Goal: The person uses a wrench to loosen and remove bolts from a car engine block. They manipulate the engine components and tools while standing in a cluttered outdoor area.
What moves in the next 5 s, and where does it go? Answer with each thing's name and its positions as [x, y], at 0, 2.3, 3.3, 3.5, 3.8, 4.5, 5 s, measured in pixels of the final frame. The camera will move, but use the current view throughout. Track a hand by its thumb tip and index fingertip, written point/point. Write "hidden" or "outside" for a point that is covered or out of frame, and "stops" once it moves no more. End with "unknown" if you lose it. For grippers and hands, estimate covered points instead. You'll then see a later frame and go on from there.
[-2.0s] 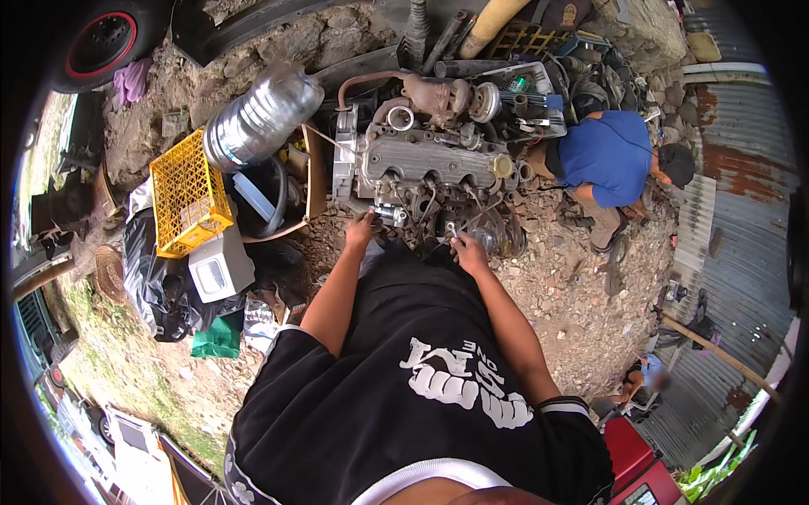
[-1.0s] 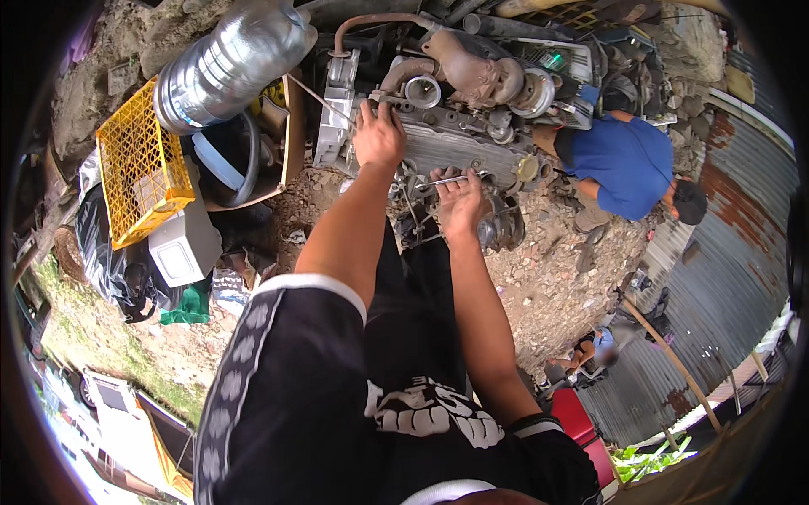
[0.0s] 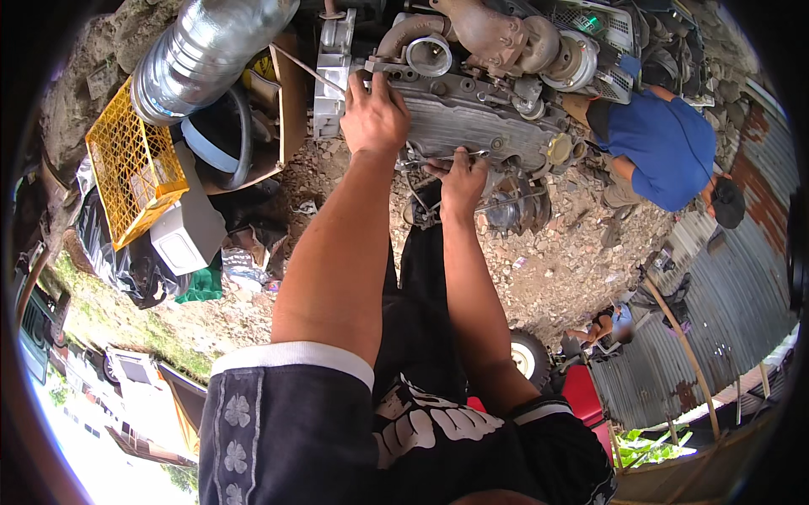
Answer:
silver combination wrench: [447, 158] [497, 147] [493, 113] [491, 104] [489, 89] [453, 157] [444, 158]
left hand: [392, 90]/[383, 80] [387, 86]/[379, 79] [389, 89]/[382, 78] [386, 85]/[379, 77] [383, 81]/[379, 71] [380, 80]/[370, 72] [381, 80]/[369, 72]
right hand: [460, 148]/[464, 147] [517, 143]/[538, 148] [483, 98]/[482, 91] [475, 83]/[478, 78] [500, 84]/[503, 77] [502, 131]/[494, 138] [490, 133]/[481, 140]

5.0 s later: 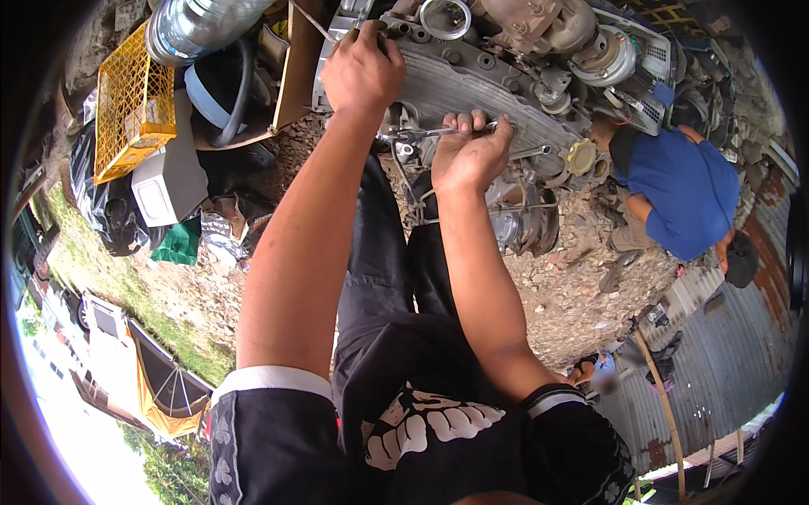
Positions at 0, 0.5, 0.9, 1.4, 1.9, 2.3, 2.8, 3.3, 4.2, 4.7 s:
silver combination wrench: [442, 131] [489, 160] [546, 128] [537, 100] stops
left hand: [387, 36]/[376, 28] [386, 36]/[377, 29] [379, 36]/[370, 27] [380, 36]/[374, 29] [384, 37]/[372, 28] [385, 34]/[371, 26] [357, 259]/[362, 242] [355, 297]/[360, 282] [329, 345]/[334, 338] [467, 347]/[471, 338]
right hand: [503, 118]/[491, 123] [541, 155]/[522, 157] [586, 161]/[569, 142] [562, 125]/[561, 129] [545, 154]/[554, 152] [481, 270]/[490, 259] [444, 320]/[449, 314] [401, 333]/[406, 323] [419, 385]/[421, 379] [471, 387]/[475, 377]

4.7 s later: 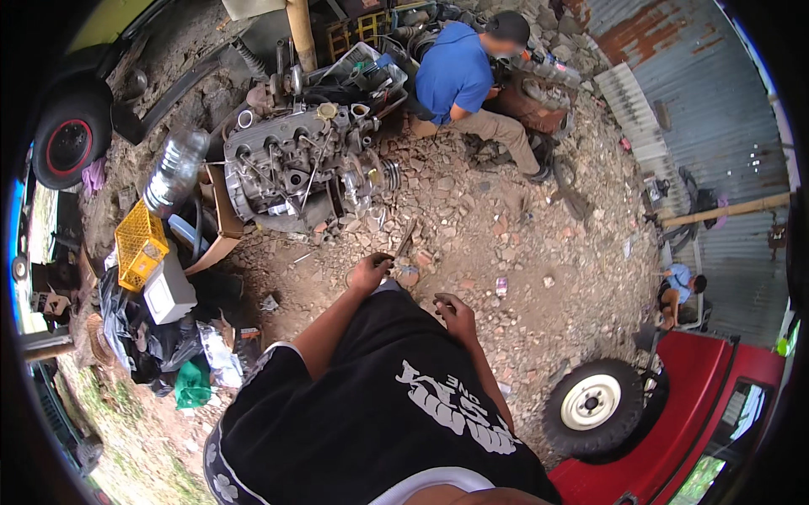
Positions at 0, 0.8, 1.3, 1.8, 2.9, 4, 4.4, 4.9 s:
left hand: [388, 262]/[391, 259] [418, 224]/[417, 222] [412, 170]/[412, 170] [403, 80]/[404, 83] [399, 108]/[399, 113] [374, 110]/[374, 116] [386, 114]/[384, 118] [423, 129]/[423, 134]
right hand: [440, 304]/[439, 296] [485, 168]/[477, 165] [450, 152]/[440, 153] [428, 65]/[424, 69] [373, 82]/[371, 78] [365, 92]/[359, 92] [336, 105]/[333, 109] [308, 127]/[309, 127]

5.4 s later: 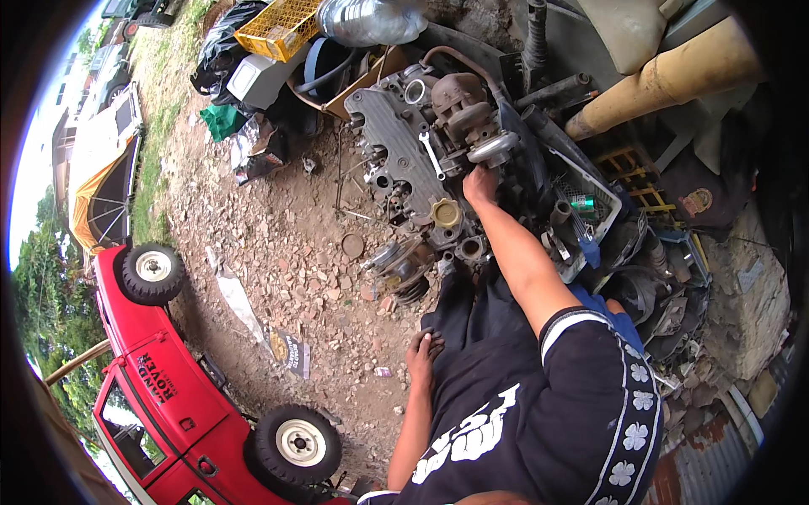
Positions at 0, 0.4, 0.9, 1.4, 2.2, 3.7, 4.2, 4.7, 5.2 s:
steel wrench: hidden [481, 185] [458, 191] hidden hidden hidden hidden hidden hidden
left hand: [427, 336]/[430, 329] [420, 332]/[423, 326] [412, 303]/[418, 297] [392, 299]/[400, 294] [435, 292]/[439, 289] [271, 343]/[278, 340] [269, 321]/[277, 316] [235, 246]/[242, 245] [273, 170]/[282, 170]
right hand: [469, 171]/[480, 159] [485, 194]/[498, 188] [477, 215]/[479, 213] [469, 188]/[476, 189] [482, 301]/[482, 291] [311, 363]/[317, 355] [308, 310]/[313, 305] [310, 241]/[314, 243] [329, 232]/[334, 231]

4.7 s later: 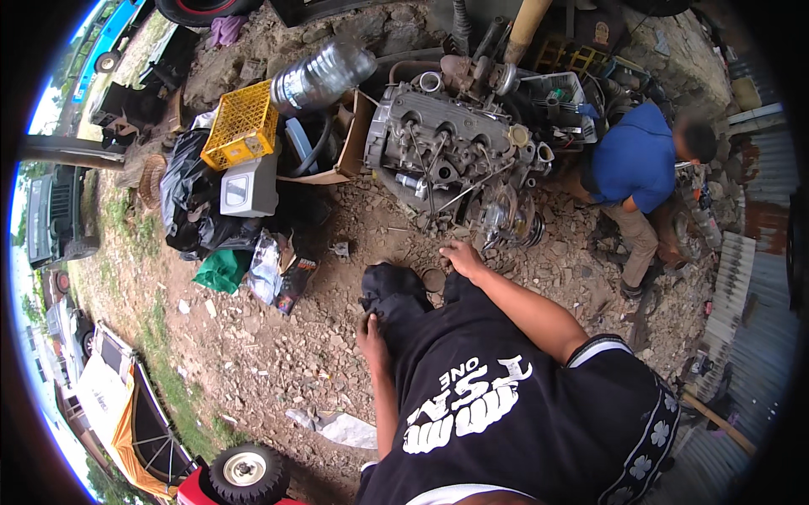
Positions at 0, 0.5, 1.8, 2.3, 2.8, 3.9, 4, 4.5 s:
left hand: [370, 316]/[374, 312] [369, 200]/[373, 200] [395, 312]/[402, 312] [502, 358]/[502, 356] [539, 358]/[537, 355] [597, 383]/[593, 377] [603, 388]/[598, 384] [640, 399]/[636, 396]
right hand: [440, 249]/[441, 252] [454, 221]/[454, 221] [453, 381]/[451, 371] [490, 413]/[488, 404] [554, 413]/[550, 407] [597, 410]/[592, 406] [598, 416]/[594, 411] [641, 418]/[638, 412]

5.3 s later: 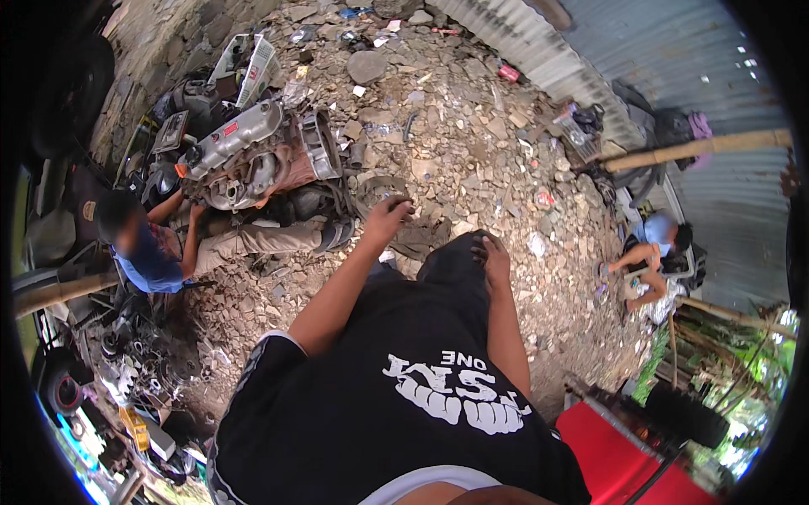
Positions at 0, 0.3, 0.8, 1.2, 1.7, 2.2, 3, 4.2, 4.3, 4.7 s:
flat metal bar tool: hidden hidden [310, 95] [310, 95] [310, 95] [323, 95] [355, 39] [454, 166] [433, 209] [417, 331]
dark-handled screwdriver: hidden hidden hidden hidden [299, 92] [299, 92] [338, 22] [480, 156] [503, 183] [482, 338]
left hand: [408, 207]/[408, 207] [423, 153]/[423, 155] [380, 101]/[380, 104] [365, 59]/[361, 64] [329, 101]/[320, 106] [323, 106]/[319, 107] [364, 39]/[367, 43] [468, 176]/[458, 179] [471, 201]/[462, 204] [473, 314]/[465, 314]
right hand: [484, 238]/[478, 233] [470, 159]/[464, 162] [439, 48]/[435, 54] [382, 36]/[382, 43] [355, 53]/[354, 56] [346, 38]/[348, 44] [366, 38]/[369, 45] [444, 160]/[433, 171] [436, 187]/[425, 200] [425, 311]/[424, 309]

